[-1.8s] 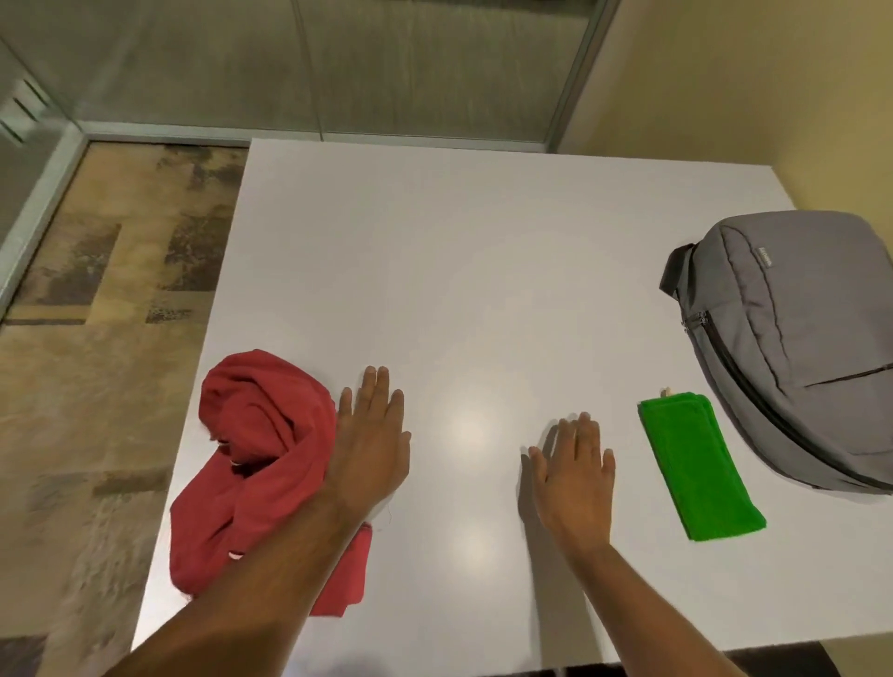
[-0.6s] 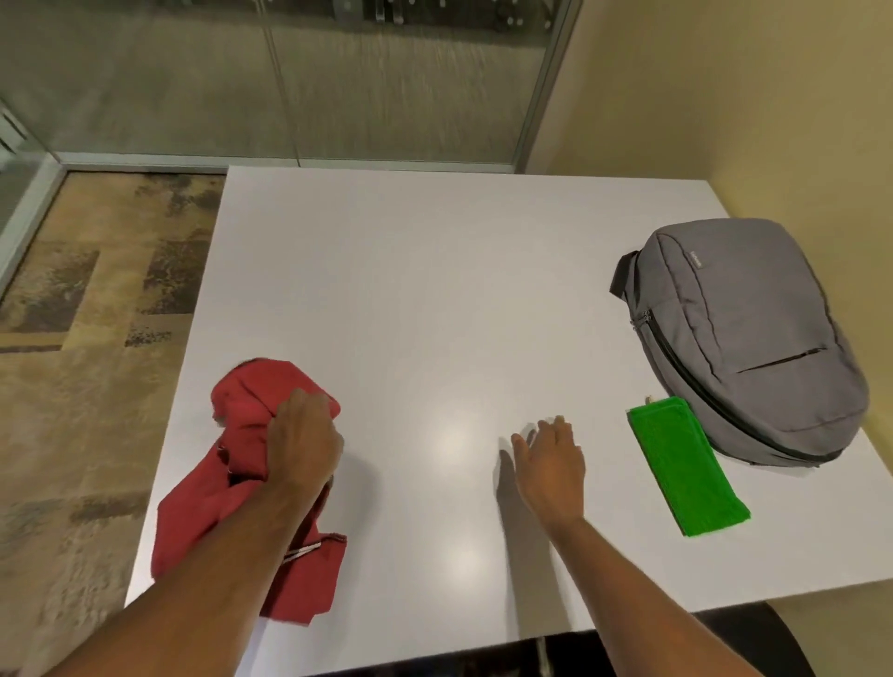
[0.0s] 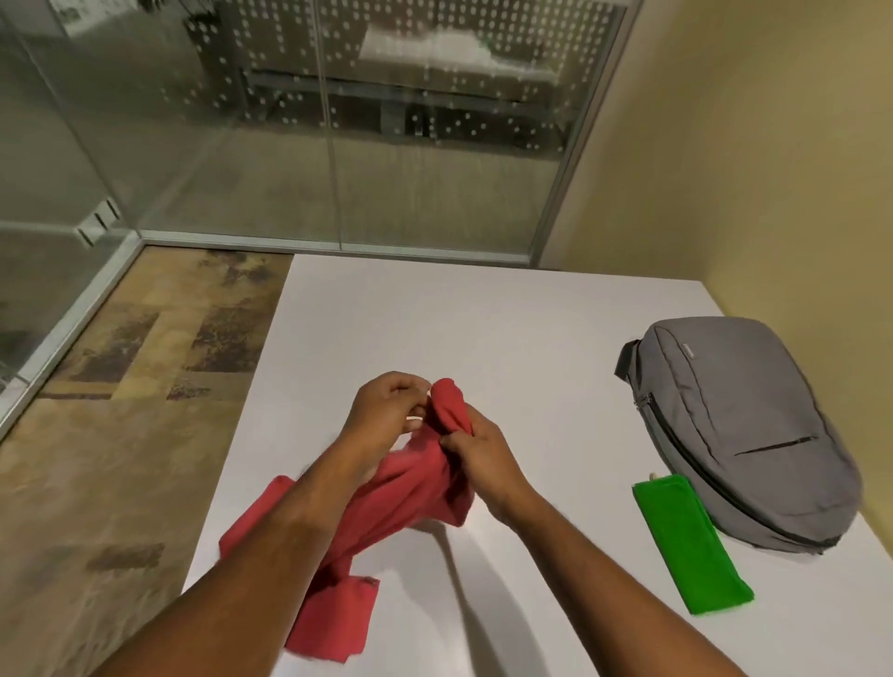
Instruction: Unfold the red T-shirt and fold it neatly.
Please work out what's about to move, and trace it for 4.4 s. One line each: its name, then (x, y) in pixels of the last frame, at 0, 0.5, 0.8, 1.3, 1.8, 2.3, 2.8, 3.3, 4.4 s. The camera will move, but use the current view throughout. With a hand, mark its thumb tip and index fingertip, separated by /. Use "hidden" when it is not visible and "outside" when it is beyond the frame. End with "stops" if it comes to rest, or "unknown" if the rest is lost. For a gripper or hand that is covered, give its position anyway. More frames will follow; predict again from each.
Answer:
red polo T-shirt: (380, 510) (471, 438) (492, 409) (486, 433) (481, 456) (468, 460) (469, 445) (473, 451) (494, 422)
left hand: (415, 391)/(426, 389) (474, 365)/(466, 312) (441, 315)/(449, 296) (460, 362)/(452, 347) (485, 414)/(477, 394) (479, 378)/(476, 384) (457, 326)/(468, 321) (451, 334)/(462, 346) (441, 373)/(453, 355)
right hand: (451, 444)/(431, 422) (496, 267)/(476, 262) (588, 258)/(574, 234) (557, 295)/(575, 292) (554, 286)/(548, 299) (556, 294)/(547, 307) (589, 304)/(580, 318) (539, 365)/(561, 372) (624, 247)/(628, 264)

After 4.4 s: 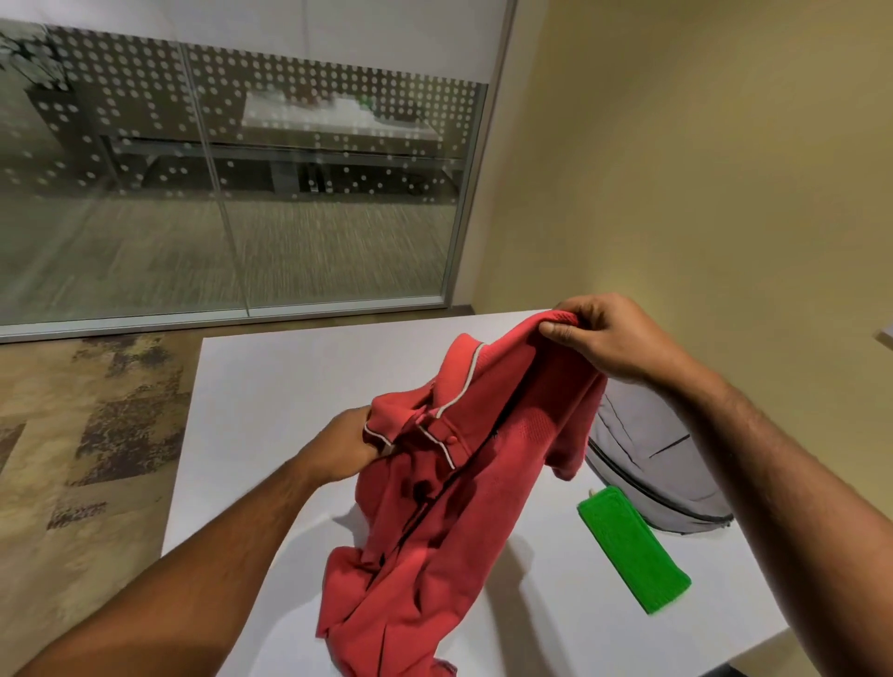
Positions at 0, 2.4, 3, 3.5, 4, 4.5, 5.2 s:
red polo T-shirt: (453, 496) hidden (425, 447) (383, 469) (380, 467) (393, 467) (394, 466)

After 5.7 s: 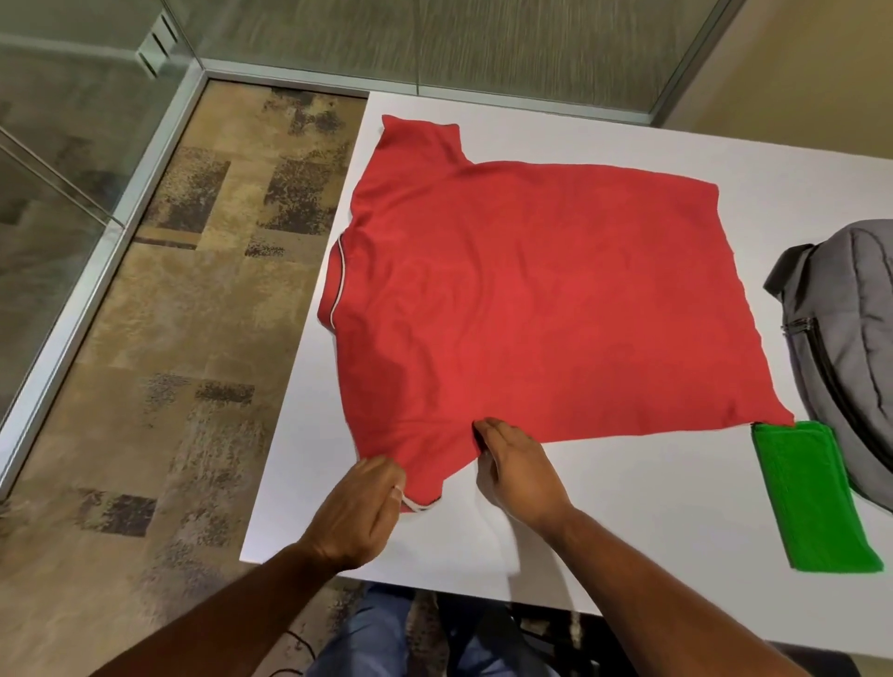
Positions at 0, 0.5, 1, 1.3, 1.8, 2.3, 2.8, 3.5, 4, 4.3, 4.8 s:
left hand: (397, 483)/(397, 494) (387, 448)/(391, 459) (391, 452)/(396, 453) (402, 489)/(397, 496) (398, 462)/(386, 479) (391, 403)/(378, 357) (387, 407)/(375, 362) (386, 407)/(370, 362) (413, 368)/(395, 332) (385, 362)/(360, 331) (396, 303)/(367, 276)
right hand: (492, 455)/(480, 426) (463, 481)/(462, 478) (437, 503)/(439, 486) (467, 531)/(454, 502) (476, 494)/(463, 473) (488, 490)/(477, 498) (478, 502)/(466, 516) (392, 576)/(390, 548) (419, 424)/(445, 383) (414, 443)/(443, 400) (478, 373)/(506, 343)

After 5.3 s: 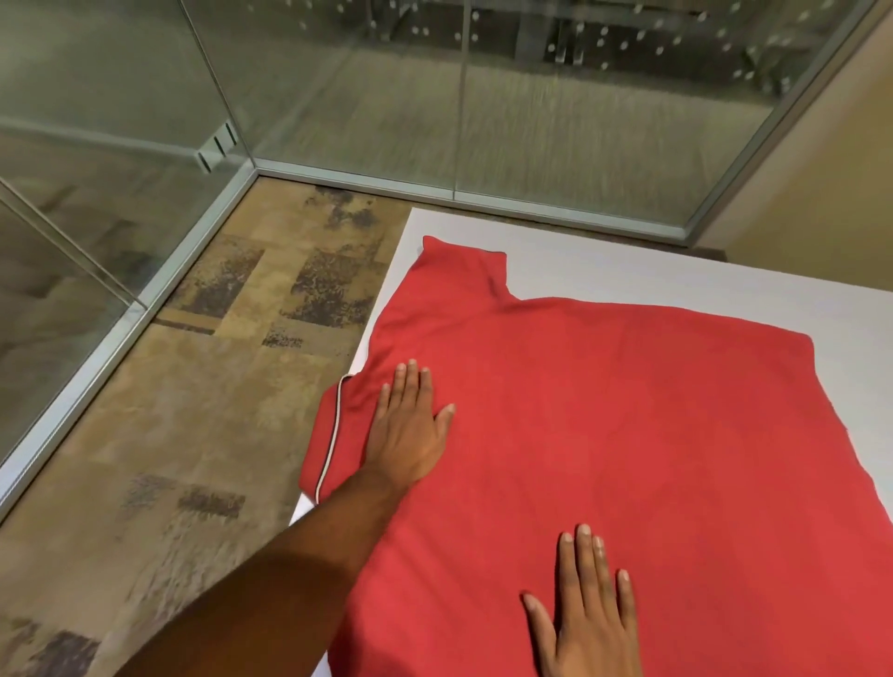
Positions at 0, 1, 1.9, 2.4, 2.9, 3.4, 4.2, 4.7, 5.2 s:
red polo T-shirt: (600, 482) (600, 482) (600, 482) (600, 482) (600, 482) (548, 451) (574, 440) (566, 454) (566, 454)
left hand: (447, 403)/(421, 369) (441, 380)/(411, 341) (422, 387)/(376, 356) (441, 351)/(419, 319) (568, 344)/(559, 308) (550, 327)/(533, 295) stops
right hand: (531, 582)/(567, 536) (473, 372)/(479, 338) (389, 351)/(378, 309) (496, 349)/(492, 317) (578, 337)/(579, 309) (782, 328)/(794, 335) (808, 324)/(811, 314) (734, 329)/(753, 304) (730, 365)/(757, 344)

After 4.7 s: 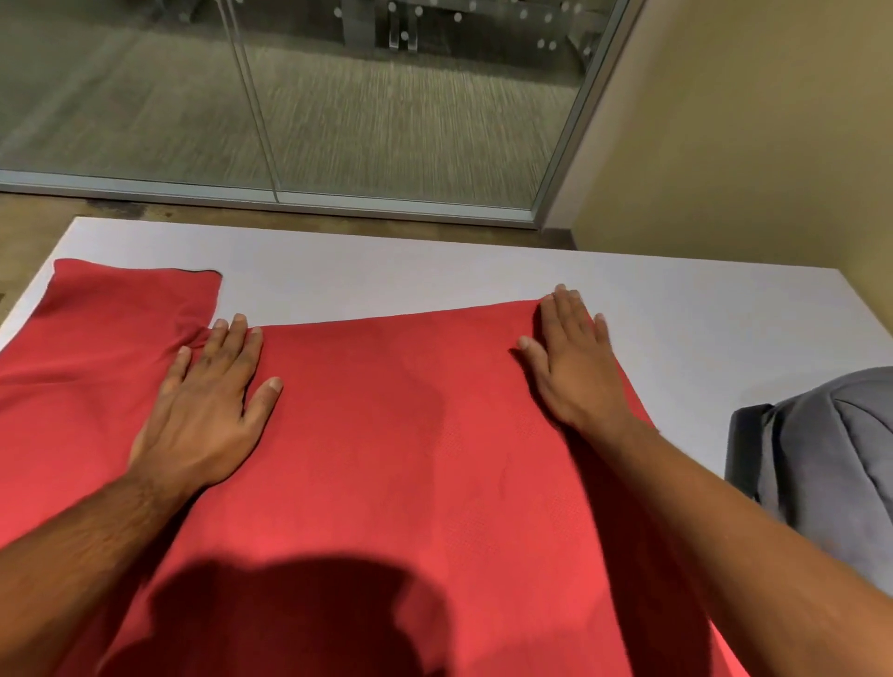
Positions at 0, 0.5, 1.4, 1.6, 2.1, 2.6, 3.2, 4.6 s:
left hand: (272, 379)/(254, 326) (273, 374)/(247, 330) outside/(451, 585) outside/(440, 615) outside outside/(330, 580) (159, 453)/(143, 397) (146, 327)/(126, 283)
right hand: (525, 335)/(549, 297) (523, 386)/(557, 349) outside/(515, 585) outside/(647, 598) outside/(678, 648) outside/(488, 580) (271, 604)/(294, 517) (167, 396)/(207, 336)

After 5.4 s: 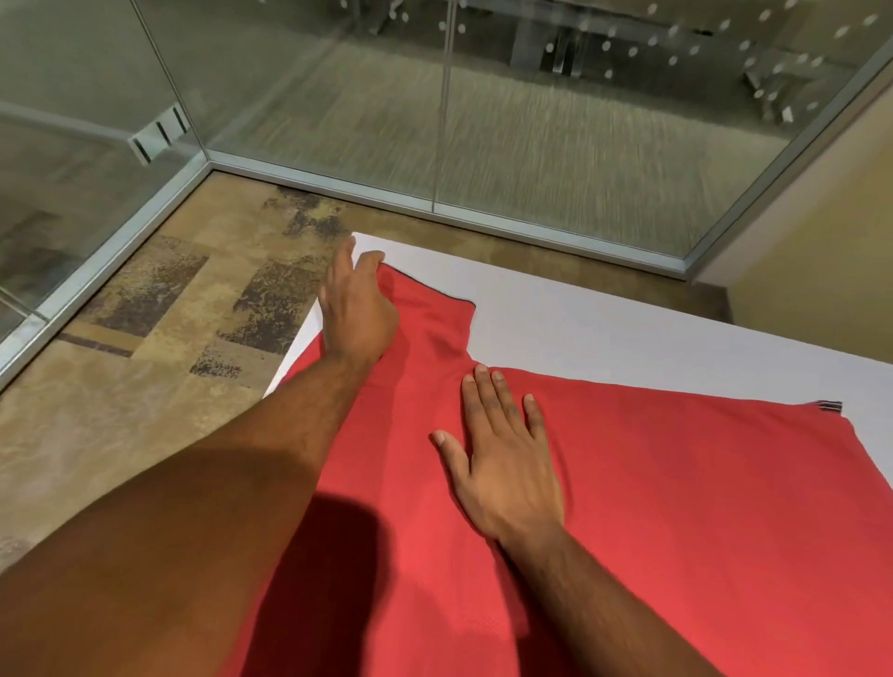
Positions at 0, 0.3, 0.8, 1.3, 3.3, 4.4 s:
red polo T-shirt: (544, 593) (544, 593) (544, 593) (508, 590) outside outside
left hand: (370, 296)/(380, 262) (423, 319)/(410, 285) (428, 339)/(416, 301) (485, 369)/(511, 354) outside/(487, 663) (324, 506)/(320, 444)
right hand: (443, 427)/(471, 372) (442, 426)/(472, 372) (443, 429)/(471, 375) (761, 434)/(749, 405) outside (442, 570)/(476, 585)

